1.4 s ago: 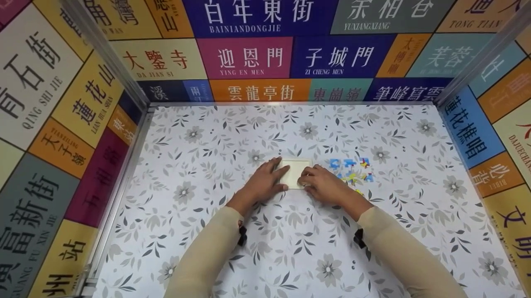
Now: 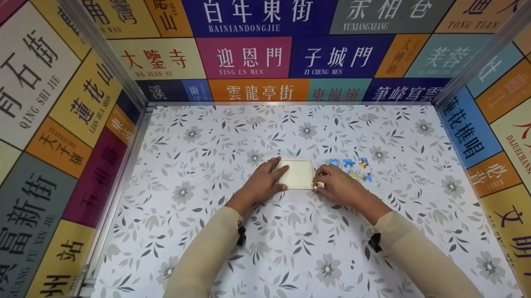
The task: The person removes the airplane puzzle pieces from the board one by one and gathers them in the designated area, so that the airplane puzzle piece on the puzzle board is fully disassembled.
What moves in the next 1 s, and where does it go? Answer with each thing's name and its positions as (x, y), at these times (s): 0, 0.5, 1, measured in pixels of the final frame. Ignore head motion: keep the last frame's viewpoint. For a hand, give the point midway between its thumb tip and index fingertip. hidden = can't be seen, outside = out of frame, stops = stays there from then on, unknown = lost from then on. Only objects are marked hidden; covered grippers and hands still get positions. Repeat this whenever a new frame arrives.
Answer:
airplane puzzle piece: (319, 185) (348, 188) (368, 190)
right hand: (320, 184) (349, 185) (373, 192)

